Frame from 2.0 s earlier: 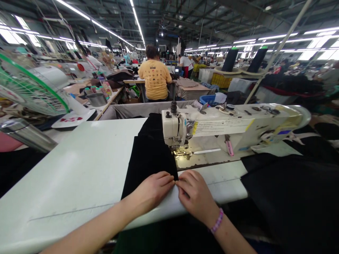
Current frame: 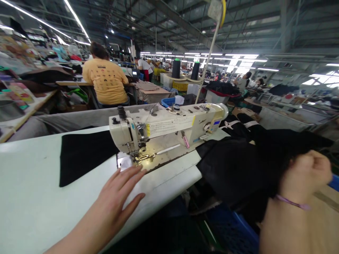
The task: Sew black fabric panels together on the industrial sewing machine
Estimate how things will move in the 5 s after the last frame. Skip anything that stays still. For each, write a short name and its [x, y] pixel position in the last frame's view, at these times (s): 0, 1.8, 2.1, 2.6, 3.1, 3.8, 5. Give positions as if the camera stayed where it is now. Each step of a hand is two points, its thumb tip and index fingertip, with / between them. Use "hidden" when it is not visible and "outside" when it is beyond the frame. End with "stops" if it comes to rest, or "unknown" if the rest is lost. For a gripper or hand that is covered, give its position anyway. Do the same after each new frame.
black fabric panel: hidden [122, 227] [124, 206] [116, 218] [114, 217] [117, 216] [70, 212]

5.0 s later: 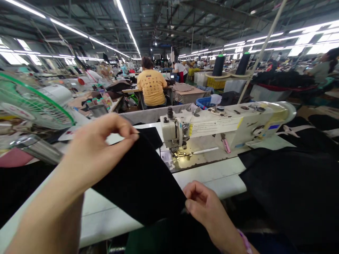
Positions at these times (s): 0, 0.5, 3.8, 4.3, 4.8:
black fabric panel: [140, 182] [155, 200] [142, 150] stops
black fabric panel: hidden hidden [180, 192] [211, 166] [179, 219]
left hand: [144, 142]/[139, 142] [166, 159]/[163, 159] [157, 159]/[148, 170] unknown
right hand: [186, 202]/[187, 201] [192, 209]/[185, 209] [200, 177]/[196, 167] [321, 147]/[292, 134] [211, 217]/[206, 218]

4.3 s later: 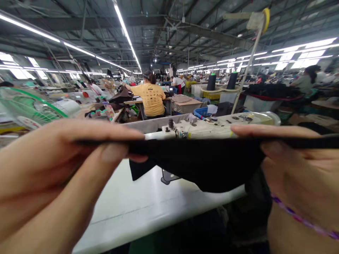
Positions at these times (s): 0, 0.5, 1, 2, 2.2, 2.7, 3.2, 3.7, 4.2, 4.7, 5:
black fabric panel: [204, 161] [182, 219] [184, 211] [181, 208] [181, 209] [184, 209] [181, 205] [177, 199] [176, 198] [173, 200] [176, 203]
right hand: [262, 143]/[251, 136] [211, 216]/[207, 219] [202, 191]/[205, 193] [203, 181]/[206, 180] [204, 182]/[207, 176] [208, 187]/[211, 179] [202, 178]/[205, 172] [205, 171]/[207, 166] [204, 170]/[207, 165] [204, 172]/[204, 173] [204, 170]/[206, 171]

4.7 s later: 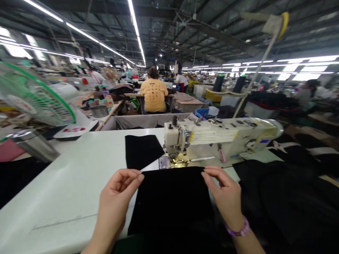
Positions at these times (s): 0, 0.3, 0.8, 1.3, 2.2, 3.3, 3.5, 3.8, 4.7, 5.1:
black fabric panel: [142, 151] [142, 151] [142, 151] [142, 151] [142, 151] [142, 151] [142, 151] [142, 151] [142, 132] [128, 116]
black fabric panel: [172, 200] [175, 203] [175, 202] [155, 193] [155, 192] [153, 164] [153, 157] [151, 150] [153, 155] [153, 155]
left hand: [145, 177]/[136, 179] [144, 180]/[132, 180] [144, 180]/[133, 184] [148, 149]/[145, 152] [170, 160]/[168, 158] [173, 183]/[175, 182] [171, 174]/[174, 175] [170, 164]/[172, 165] [159, 132]/[156, 129] [122, 113]/[118, 111]
right hand: [206, 174]/[206, 175] [207, 172]/[207, 173] [207, 171]/[209, 173] [193, 225]/[194, 221] [189, 209]/[181, 211] [180, 182]/[175, 183] [177, 174]/[174, 175] [176, 168]/[173, 167] [176, 179]/[172, 172] [177, 178]/[173, 174]

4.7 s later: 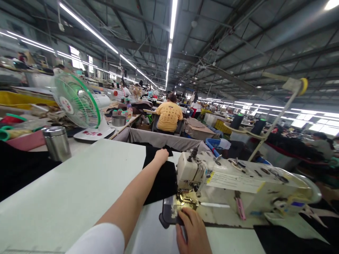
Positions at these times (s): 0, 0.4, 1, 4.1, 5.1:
black fabric panel: [155, 152] [147, 133] hidden hidden hidden
left hand: [170, 155]/[168, 151] [144, 129]/[141, 127] [101, 172]/[99, 180] unknown
right hand: [182, 225]/[178, 213] [182, 224]/[179, 216] [138, 192]/[146, 175] outside outside

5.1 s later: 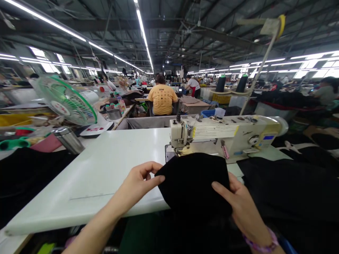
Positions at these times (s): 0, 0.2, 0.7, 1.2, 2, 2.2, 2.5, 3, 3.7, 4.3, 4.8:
black fabric panel: [195, 183] [194, 182] [197, 118] [175, 187] [173, 176] [173, 175] [177, 187] [181, 194] [179, 199] [178, 198] [179, 194]
left hand: [168, 176]/[165, 175] [168, 168]/[166, 165] [145, 105]/[149, 109] [148, 203]/[149, 208] [158, 159]/[158, 161] [157, 160]/[158, 160] [159, 167]/[161, 164] [157, 181]/[156, 177] [152, 174]/[151, 175] [152, 173]/[146, 174] [153, 174]/[143, 175]
right hand: [213, 181]/[208, 169] [212, 169]/[208, 164] [235, 129]/[234, 132] [210, 206]/[201, 200] [191, 162]/[190, 163] [190, 161]/[189, 162] [197, 171]/[194, 167] [207, 175]/[207, 173] [209, 177]/[212, 173] [207, 175]/[208, 172] [206, 169]/[207, 169]

